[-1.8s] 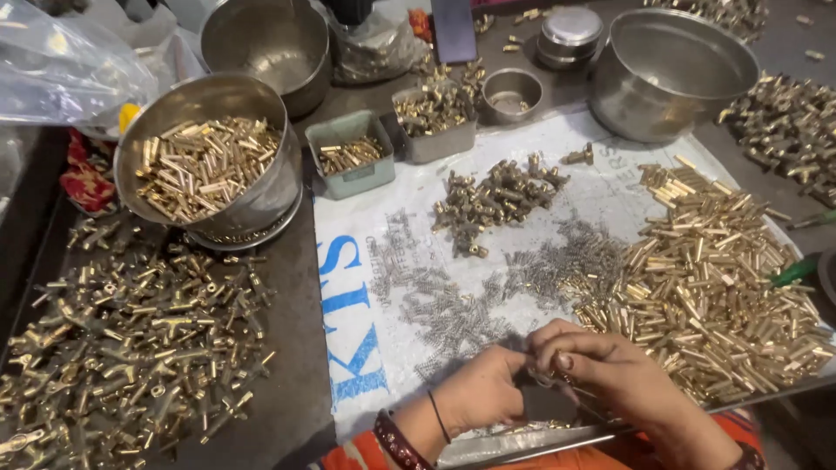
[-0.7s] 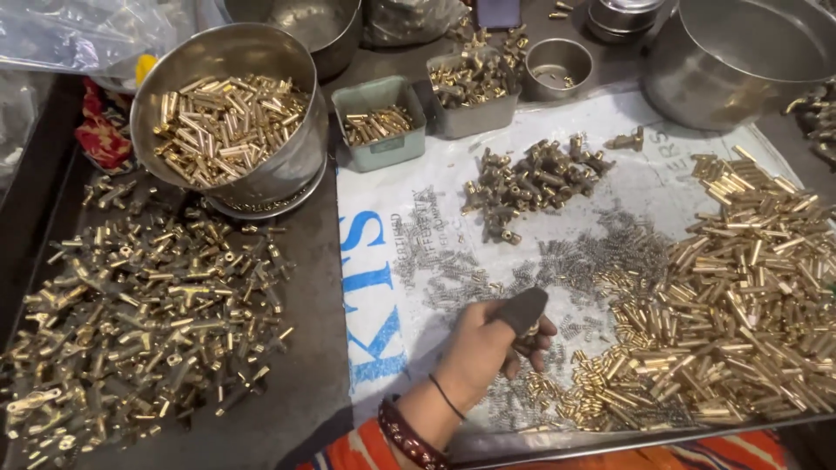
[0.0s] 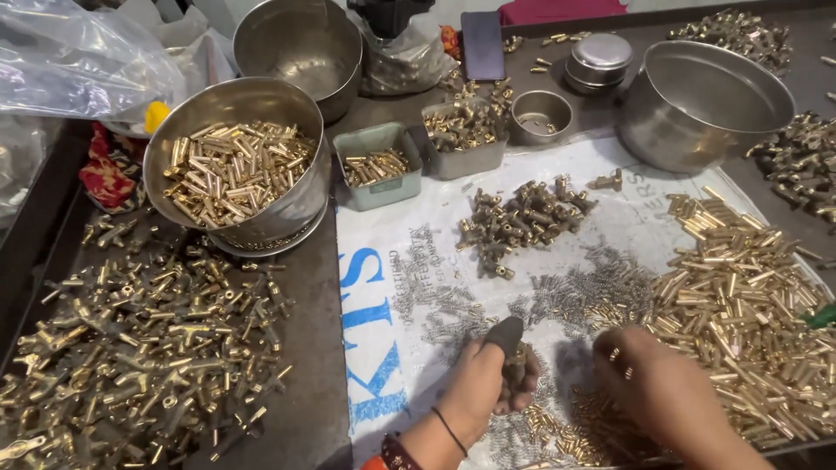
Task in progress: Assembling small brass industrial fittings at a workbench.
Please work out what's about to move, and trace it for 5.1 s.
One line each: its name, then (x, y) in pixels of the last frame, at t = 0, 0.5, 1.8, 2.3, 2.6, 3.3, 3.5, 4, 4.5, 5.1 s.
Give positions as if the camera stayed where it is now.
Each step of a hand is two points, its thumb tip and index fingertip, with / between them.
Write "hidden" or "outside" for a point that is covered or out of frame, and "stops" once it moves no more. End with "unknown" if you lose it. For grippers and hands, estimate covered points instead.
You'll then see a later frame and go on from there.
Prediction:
handful of brass fittings: (517, 369) (515, 375) (532, 373) (535, 364) (529, 360) (521, 356) (528, 371) (532, 367) (526, 357) (545, 370)
left hand: (510, 348)/(533, 368) (503, 346)/(512, 352) (565, 380)/(562, 370) (556, 385)/(563, 375) (546, 383)/(558, 361) (531, 385)/(544, 357) (541, 388)/(547, 360) (539, 393)/(552, 372) (544, 372)/(544, 360) (544, 397)/(555, 372)
right hand: (597, 364)/(598, 347) (543, 373)/(536, 349) (559, 254)/(557, 243) (569, 294)/(568, 278) (583, 368)/(576, 347) (591, 356)/(584, 324) (569, 372)/(559, 353) (602, 336)/(592, 323) (625, 310)/(625, 297) (579, 348)/(567, 333)

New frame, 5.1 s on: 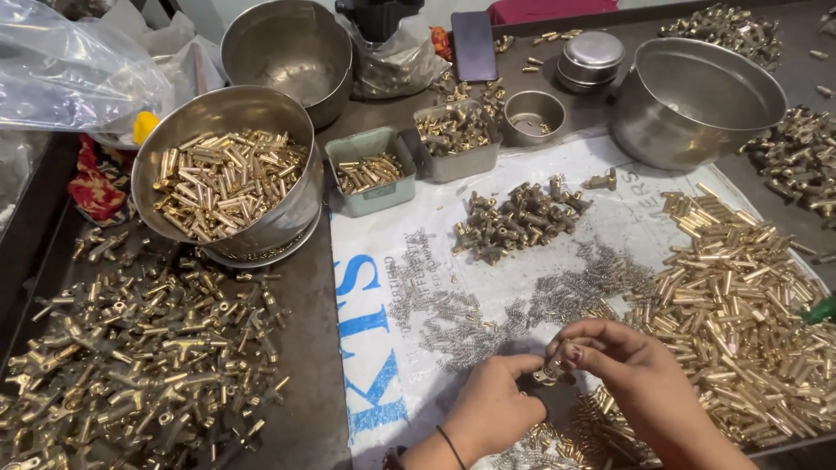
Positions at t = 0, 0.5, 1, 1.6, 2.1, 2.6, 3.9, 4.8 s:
handful of brass fittings: (545, 376) (550, 384) (536, 408) (522, 381) (514, 400) (528, 407) (497, 354) (518, 377)
left hand: (544, 404)/(554, 378) (547, 409)/(554, 395) (546, 373)/(556, 395) (526, 353)/(539, 376) (515, 355)/(525, 365) (535, 362)/(546, 397) (521, 363)/(526, 332) (540, 390)/(540, 364)
right hand: (578, 353)/(566, 338) (574, 373)/(566, 357) (569, 380)/(558, 355) (591, 401)/(578, 370) (546, 387)/(548, 370) (539, 280)/(539, 266) (579, 368)/(548, 340) (549, 375)/(544, 361)

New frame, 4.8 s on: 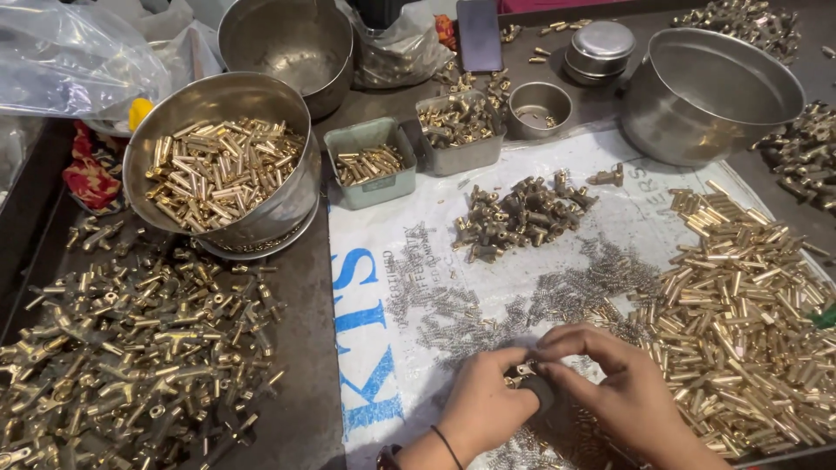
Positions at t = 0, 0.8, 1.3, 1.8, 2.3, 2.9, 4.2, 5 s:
handful of brass fittings: (519, 375) (525, 371) (521, 367) (524, 374) (532, 378) (528, 388) (511, 403) (460, 341)
left hand: (541, 388)/(542, 362) (550, 381)/(539, 366) (545, 379)/(540, 365) (546, 386)/(551, 357) (544, 400)/(554, 369) (535, 358)/(549, 365) (519, 359)/(529, 372) (440, 303)/(471, 325)
right hand: (551, 374)/(546, 359) (634, 271)/(625, 254) (614, 277)/(616, 264) (573, 358)/(560, 339) (577, 360)/(564, 341) (593, 384)/(582, 364) (547, 390)/(552, 372) (614, 427)/(615, 414)

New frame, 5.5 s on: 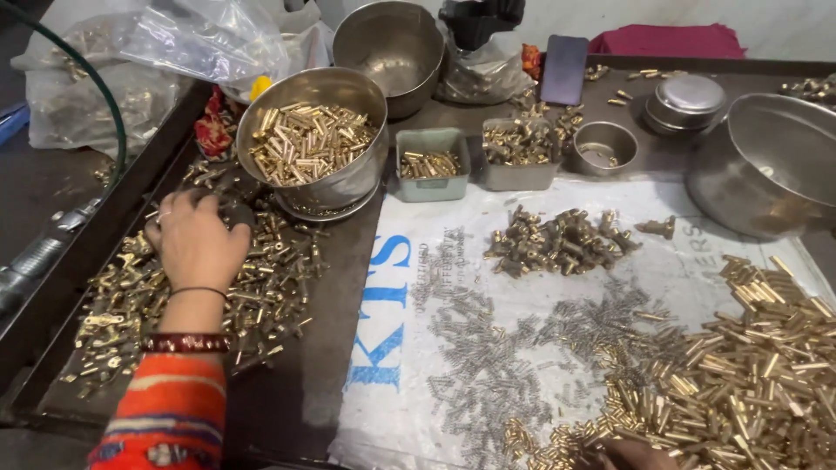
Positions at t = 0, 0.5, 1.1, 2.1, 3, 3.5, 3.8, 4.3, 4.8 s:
small pile of dark brass fittings: (559, 243) (568, 226) (546, 251) (543, 278) stops
handful of brass fittings: hidden hidden hidden hidden (527, 362) (531, 386) (527, 384) (530, 352) (547, 368)
left hand: (244, 219)/(222, 196) (520, 241)/(515, 200) (517, 226)/(522, 213) (502, 394)/(504, 336) (531, 383)/(548, 362) (533, 408)/(557, 388) (534, 411)/(561, 393) (543, 371)/(556, 351) (539, 399)/(558, 371)

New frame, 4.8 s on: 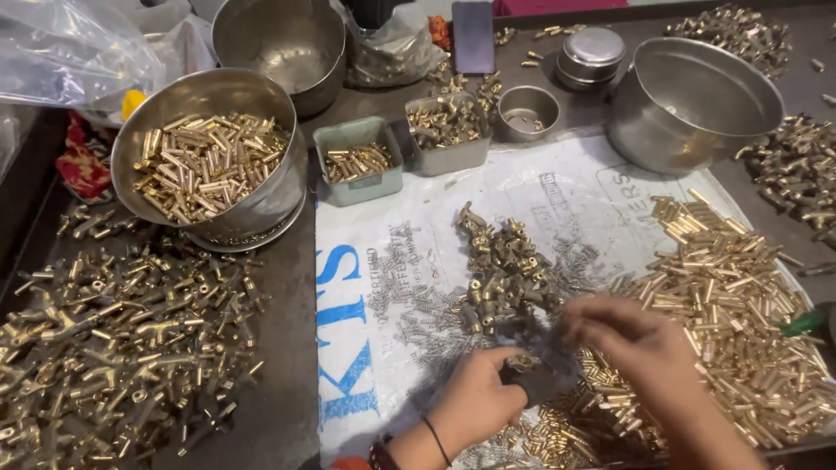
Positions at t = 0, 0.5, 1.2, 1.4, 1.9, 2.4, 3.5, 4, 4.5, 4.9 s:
handful of brass fittings: (522, 363) (532, 405) (505, 373) (499, 372) (505, 367) (497, 365) (492, 369) (508, 375) (513, 395) (513, 396)
left hand: (522, 398)/(533, 362) (542, 402)/(547, 399) (512, 351)/(528, 364) (502, 330)/(517, 365) (503, 331)/(521, 355) (491, 330)/(508, 347) (498, 334)/(516, 357) (498, 336)/(520, 370) (508, 364)/(523, 373) (510, 368)/(529, 374)
right hand: (588, 327)/(579, 311) (564, 385)/(553, 361) (554, 409)/(539, 376) (549, 405)/(535, 375) (553, 405)/(538, 376) (505, 220)/(510, 209) (562, 416)/(553, 391) (563, 382)/(556, 363) (534, 399)/(534, 381) (534, 394)/(531, 371)

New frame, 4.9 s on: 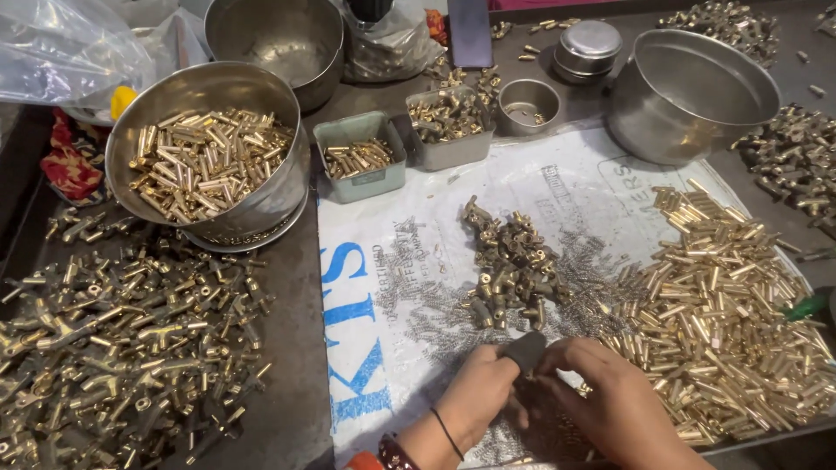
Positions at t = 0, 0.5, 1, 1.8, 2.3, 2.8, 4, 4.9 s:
handful of brass fittings: (525, 389) (533, 387) (517, 353) (510, 342) (506, 335) (523, 359) (511, 366) (529, 359)
left hand: (522, 361)/(541, 366) (534, 354)/(542, 381) (530, 372)/(537, 346) (514, 368)/(508, 315) (506, 370)/(505, 307) (542, 379)/(538, 350) (526, 381)/(529, 365) (543, 371)/(547, 341)
right hand: (549, 387)/(545, 363) (579, 311)/(577, 297) (591, 386)/(577, 358) (570, 333)/(558, 296) (553, 339)/(547, 314) (546, 370)/(543, 358) (648, 260)/(651, 251) (551, 343)/(549, 337)

